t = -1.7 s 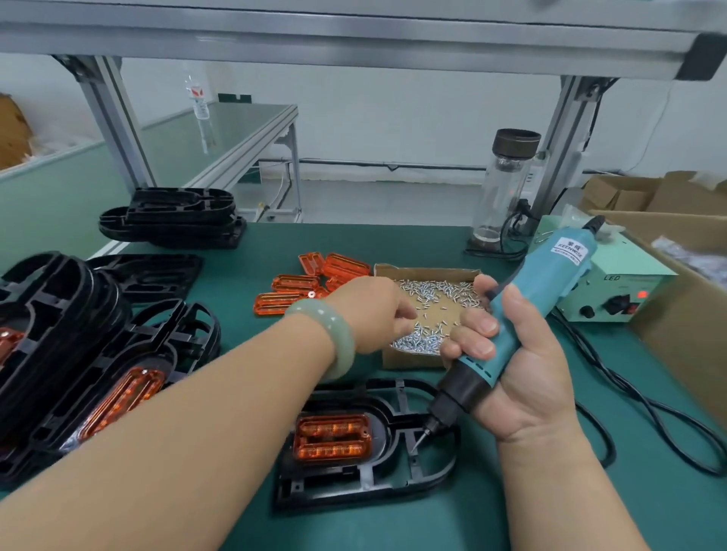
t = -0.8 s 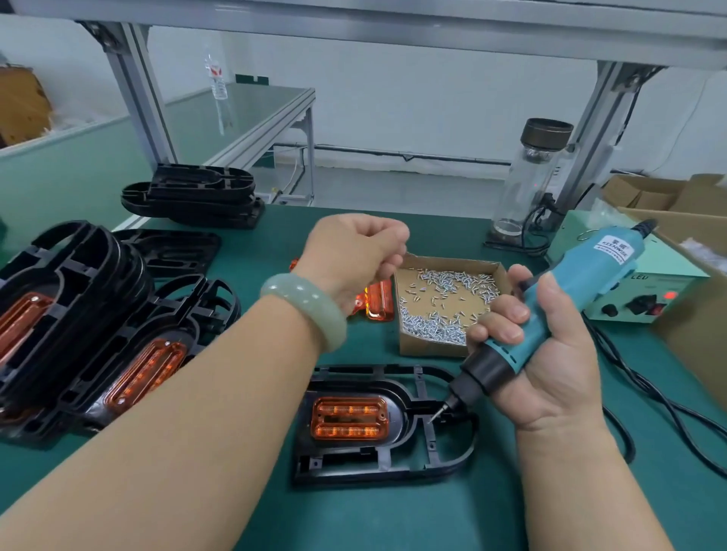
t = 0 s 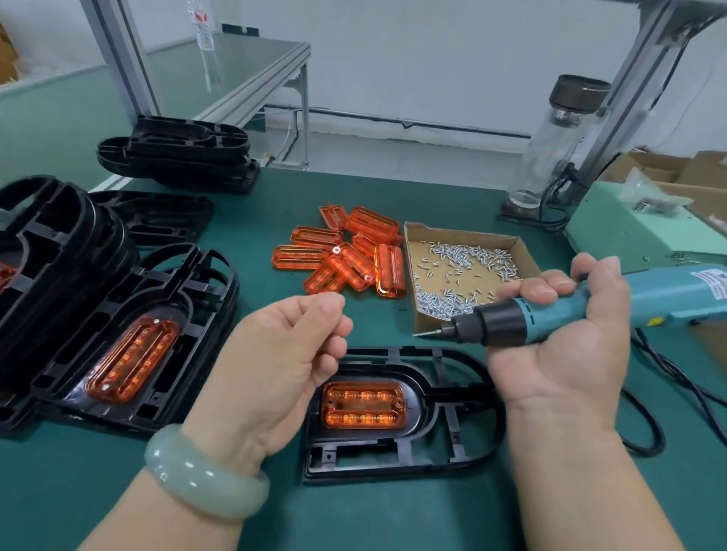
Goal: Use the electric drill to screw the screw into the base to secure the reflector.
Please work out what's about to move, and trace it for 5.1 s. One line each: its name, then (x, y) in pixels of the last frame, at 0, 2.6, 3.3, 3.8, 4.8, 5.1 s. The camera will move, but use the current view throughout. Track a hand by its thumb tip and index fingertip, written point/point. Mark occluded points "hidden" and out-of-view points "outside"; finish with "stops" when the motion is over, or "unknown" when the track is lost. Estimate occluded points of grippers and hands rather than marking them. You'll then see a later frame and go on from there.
teal electric screwdriver: (591, 307) (599, 305) (598, 280) (562, 245) (525, 231) (529, 230)
small silver screw: hidden (414, 334) (416, 383) (404, 403) stops
left hand: (343, 297)/(348, 311) (409, 334)/(418, 332) (388, 397)/(390, 387) (384, 388)/(388, 382) (383, 387)/(381, 381) (385, 385)/(382, 379)
right hand: (597, 250)/(584, 268) (594, 254)/(576, 248) (564, 243)/(554, 242) (487, 248)/(485, 236) (424, 273)/(437, 251) (430, 263)/(441, 235)

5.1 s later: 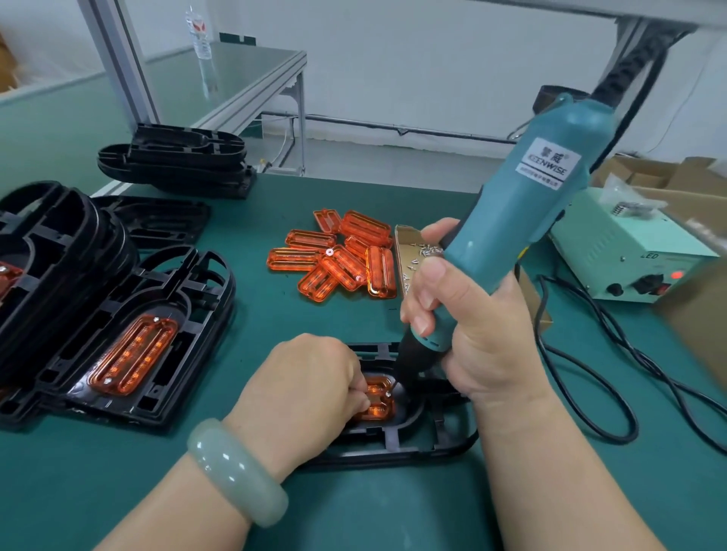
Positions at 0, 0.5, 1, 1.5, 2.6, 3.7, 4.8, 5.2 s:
teal electric screwdriver: (502, 227) (570, 256) (568, 288) (570, 297) (570, 299) (575, 285) (510, 234) (486, 222)
black base with orange reflector: (382, 404) (382, 404) (382, 404) (382, 404) (382, 404) (423, 394) stops
small silver screw: (389, 393) (413, 379) (413, 379) (413, 379) (413, 379) (413, 379) hidden hidden
small silver screw: hidden hidden hidden (398, 333) (401, 334) (386, 352) (373, 377) (371, 377)
left hand: (375, 378)/(372, 373) (400, 362)/(402, 356) (359, 320)/(360, 305) (400, 327)/(408, 345) (404, 329)/(408, 330) (368, 397)/(368, 356) (386, 390)/(379, 351) (387, 388)/(378, 352)
right hand: (413, 259)/(423, 232) (511, 238)/(514, 224) (544, 254)/(541, 248) (557, 249)/(554, 257) (545, 252)/(547, 256) (538, 249)/(539, 245) (426, 249)/(438, 230) (400, 254)/(405, 225)

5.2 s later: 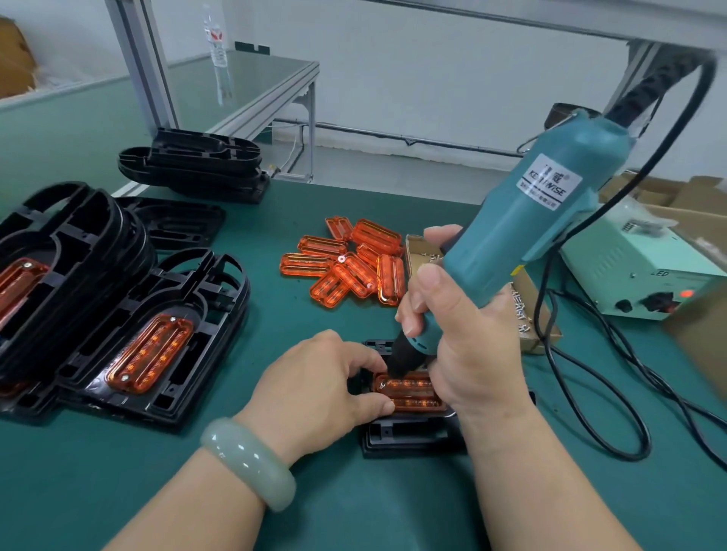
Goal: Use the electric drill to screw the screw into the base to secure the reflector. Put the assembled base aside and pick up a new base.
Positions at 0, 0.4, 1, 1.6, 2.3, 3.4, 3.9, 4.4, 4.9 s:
teal electric screwdriver: (505, 236) (499, 243) (585, 256) hidden hidden (574, 315) (578, 311) (589, 289) (577, 293)
black base with orange reflector: (434, 407) (434, 407) (434, 407) hidden hidden (137, 330) stops
black plastic base: (173, 222) (173, 222) (173, 222) (173, 222) (173, 222) (173, 222) (173, 222) (173, 222) (208, 227)
right hand: (420, 264)/(425, 236) (407, 280)/(421, 256) (496, 250)/(510, 221) unknown

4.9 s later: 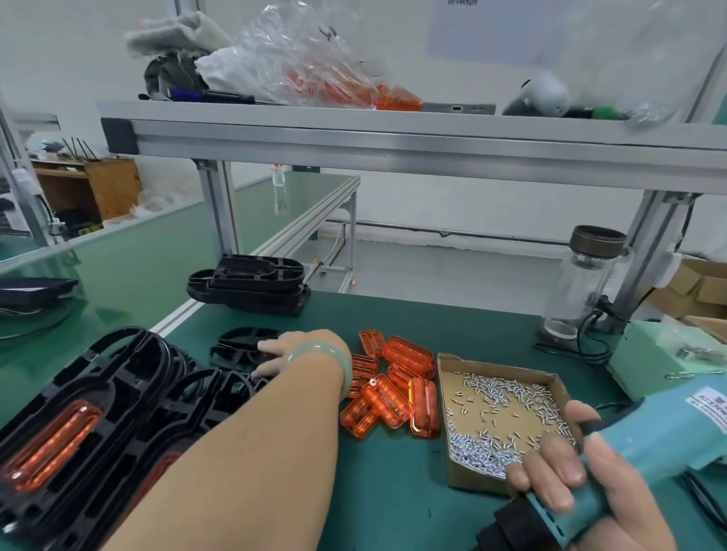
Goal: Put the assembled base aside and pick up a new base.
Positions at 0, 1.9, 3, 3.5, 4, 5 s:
teal electric screwdriver: (625, 458) (656, 472) (639, 466) (622, 467) (628, 465) (632, 472)
black plastic base: (250, 350) outside outside outside stops
orange reflector: hidden hidden hidden (416, 471) (400, 453) outside
left hand: (324, 371)/(302, 354) (374, 533)/(375, 492) (451, 502)/(467, 471) (396, 436)/(413, 416) (383, 441)/(382, 409) (406, 530)/(413, 520)
right hand: (554, 413)/(528, 373) (639, 428)/(624, 412) (614, 427)/(590, 405) (591, 428)/(572, 410) (600, 428)/(579, 408) (603, 428)/(581, 409)

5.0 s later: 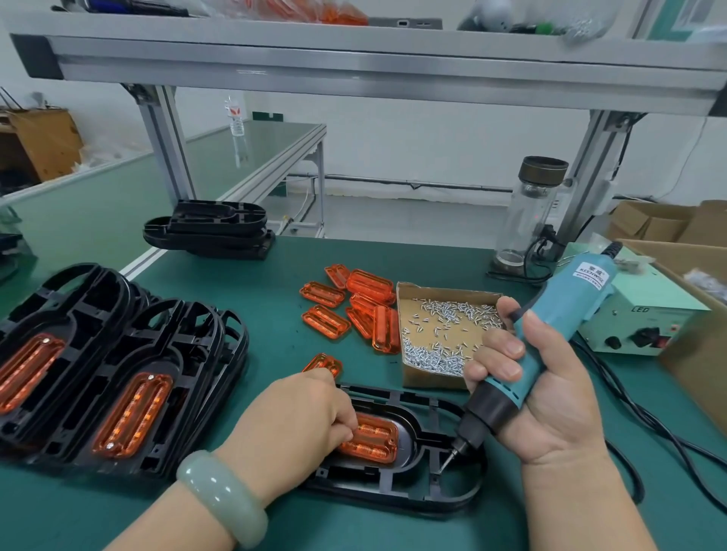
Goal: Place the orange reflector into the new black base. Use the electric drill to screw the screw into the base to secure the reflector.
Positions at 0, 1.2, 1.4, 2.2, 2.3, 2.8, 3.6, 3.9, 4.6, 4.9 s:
teal electric screwdriver: (541, 344) (539, 342) (535, 343) (533, 342) (529, 345) (541, 343) (541, 356) (549, 356) (564, 347) (565, 330)
orange reflector: (366, 437) (380, 443) stops
small silver screw: hidden hidden hidden hidden hidden hidden (403, 393) (405, 392) (406, 403) (421, 427)
left hand: (363, 417)/(370, 411) (408, 356)/(397, 370) (437, 334)/(430, 338) (447, 319)/(436, 327) (448, 319)/(441, 320) (381, 323)/(395, 311) (388, 384)/(400, 402) (393, 381)/(400, 411) (369, 419)/(380, 416) (395, 426)/(395, 417)
right hand: (521, 314)/(505, 301) (516, 314)/(502, 301) (512, 315)/(496, 302) (512, 314)/(494, 302) (510, 315)/(493, 303) (522, 310)/(511, 298) (524, 316)/(524, 315) (526, 316)/(527, 310) (535, 308)/(537, 310) (519, 305)/(525, 303)

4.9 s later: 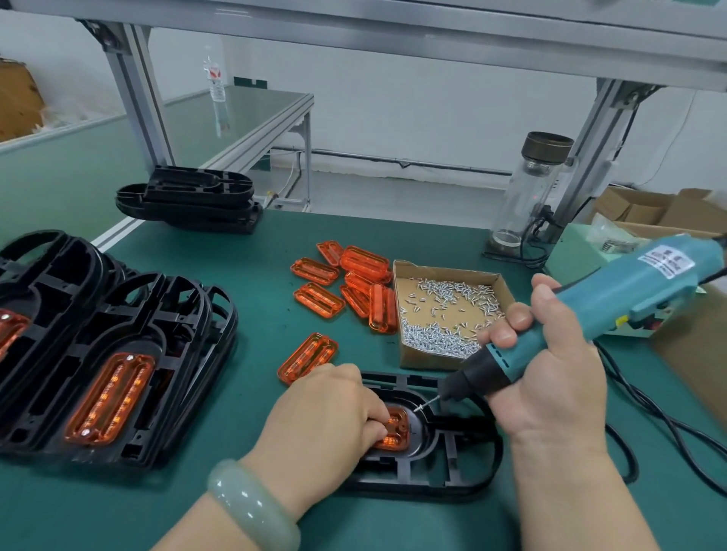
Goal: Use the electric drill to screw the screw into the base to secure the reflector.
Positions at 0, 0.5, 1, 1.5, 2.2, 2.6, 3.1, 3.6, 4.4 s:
teal electric screwdriver: (579, 312) (550, 300) (531, 288) (508, 275) (507, 282) (552, 282) (588, 301) (579, 301) (565, 306)
small silver screw: (418, 409) (408, 425) stops
left hand: (396, 409)/(395, 399) (394, 409)/(400, 403) (395, 407)/(399, 398) (394, 409)/(399, 402) (395, 410)/(398, 407) (397, 408)/(399, 400) (415, 330)/(405, 343) (424, 315)/(421, 313) (428, 289)/(439, 295)
right hand: (530, 286)/(538, 283) (482, 297)/(486, 282) (451, 300)/(460, 281) (425, 300)/(437, 276) (426, 312)/(434, 282) (469, 290)/(477, 266) (519, 291)/(524, 275) (518, 292)/(521, 277) (508, 294)/(509, 278)

